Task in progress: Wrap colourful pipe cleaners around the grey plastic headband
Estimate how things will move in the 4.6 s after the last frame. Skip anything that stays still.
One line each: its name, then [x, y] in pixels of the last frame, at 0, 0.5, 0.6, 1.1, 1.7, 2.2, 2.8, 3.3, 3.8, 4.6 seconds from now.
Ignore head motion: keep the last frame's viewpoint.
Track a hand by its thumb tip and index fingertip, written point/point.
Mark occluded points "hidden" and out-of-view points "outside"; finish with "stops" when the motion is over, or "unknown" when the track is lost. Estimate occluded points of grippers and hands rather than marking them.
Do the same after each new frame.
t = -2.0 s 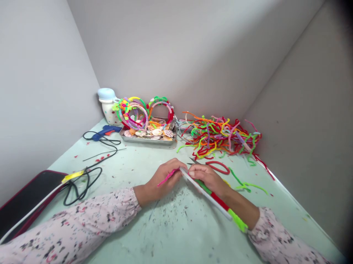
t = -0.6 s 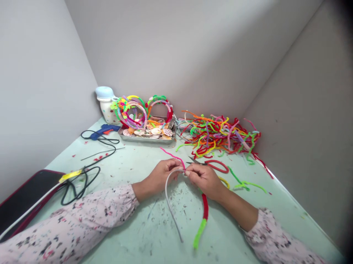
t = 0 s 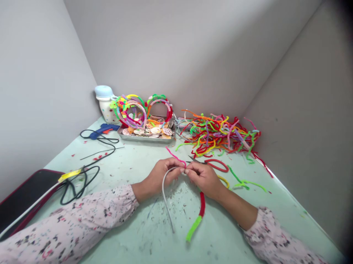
pink pipe cleaner: [176, 158] [176, 159] [176, 159] [179, 155] [178, 156] [177, 159] [177, 158] [177, 158] [177, 160] [174, 168]
left hand: [185, 170]/[185, 169] [183, 167]/[184, 170] [183, 167]/[184, 170] [183, 168]/[184, 167] [181, 171]/[183, 171] [179, 171]/[183, 171] [180, 170]/[182, 170] [180, 170]/[183, 170] [179, 172]/[183, 170] [181, 173]/[183, 172]

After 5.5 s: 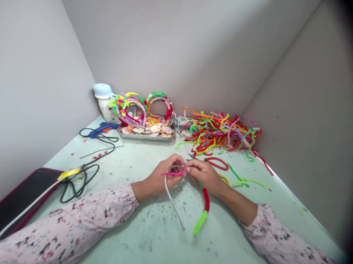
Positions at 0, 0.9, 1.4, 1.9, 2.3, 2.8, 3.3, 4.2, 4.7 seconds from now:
grey headband partly wrapped in green and red: [180, 166] [179, 165] [179, 166] [180, 166] [180, 166] [179, 166] [181, 166] [192, 179] [197, 178]
pink pipe cleaner: [174, 174] [172, 168] [172, 170] [170, 168] [172, 168] [172, 168] [170, 167] [170, 172] [171, 174]
left hand: [188, 175]/[185, 168] [183, 169]/[182, 170] [182, 170]/[182, 171] [183, 167]/[184, 168] [182, 168]/[183, 168] [183, 169]/[182, 170] [183, 169]/[183, 170] [182, 172]/[185, 172] [182, 173]/[186, 173]
right hand: [187, 169]/[185, 173] [187, 169]/[184, 171] [187, 168]/[185, 173] [187, 167]/[185, 172] [187, 167]/[185, 172] [186, 168]/[185, 174] [186, 167]/[186, 174] [188, 170]/[188, 176] [189, 171]/[191, 177]

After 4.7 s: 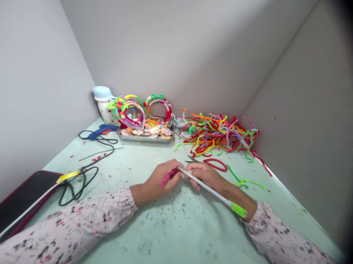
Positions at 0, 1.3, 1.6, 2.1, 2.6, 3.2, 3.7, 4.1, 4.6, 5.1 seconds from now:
grey headband partly wrapped in green and red: [195, 180] [181, 163] [179, 166] stops
pink pipe cleaner: [169, 176] [175, 152] [173, 155] [173, 154] [173, 155] [174, 153] [175, 154] [175, 155] [176, 155] [176, 159]
left hand: [180, 174]/[185, 174] [183, 167]/[181, 170] [183, 169]/[182, 170] [180, 165]/[180, 169] stops
right hand: [188, 173]/[189, 179] [187, 166]/[187, 172] [186, 169]/[185, 174] [185, 169]/[183, 171] [185, 169]/[184, 173] [185, 168]/[183, 173] [185, 168]/[184, 174] stops

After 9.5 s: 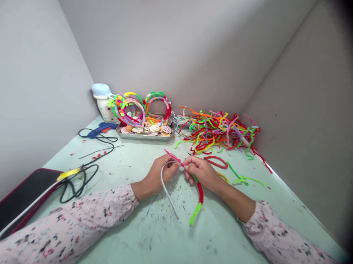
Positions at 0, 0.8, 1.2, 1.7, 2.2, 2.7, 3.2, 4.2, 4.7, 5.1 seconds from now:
pink pipe cleaner: [174, 157] [173, 159] [172, 157] [173, 156] [174, 156] [175, 157] [176, 158] [178, 172] [178, 169] [178, 175]

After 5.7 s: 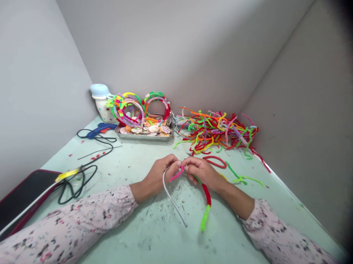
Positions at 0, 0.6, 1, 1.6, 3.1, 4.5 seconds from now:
pink pipe cleaner: [178, 175] [178, 182] [182, 169] [182, 168] [181, 167] [175, 170]
left hand: [181, 163]/[179, 169] [184, 166]/[178, 174] [181, 168]/[179, 175] [180, 170]/[180, 173] stops

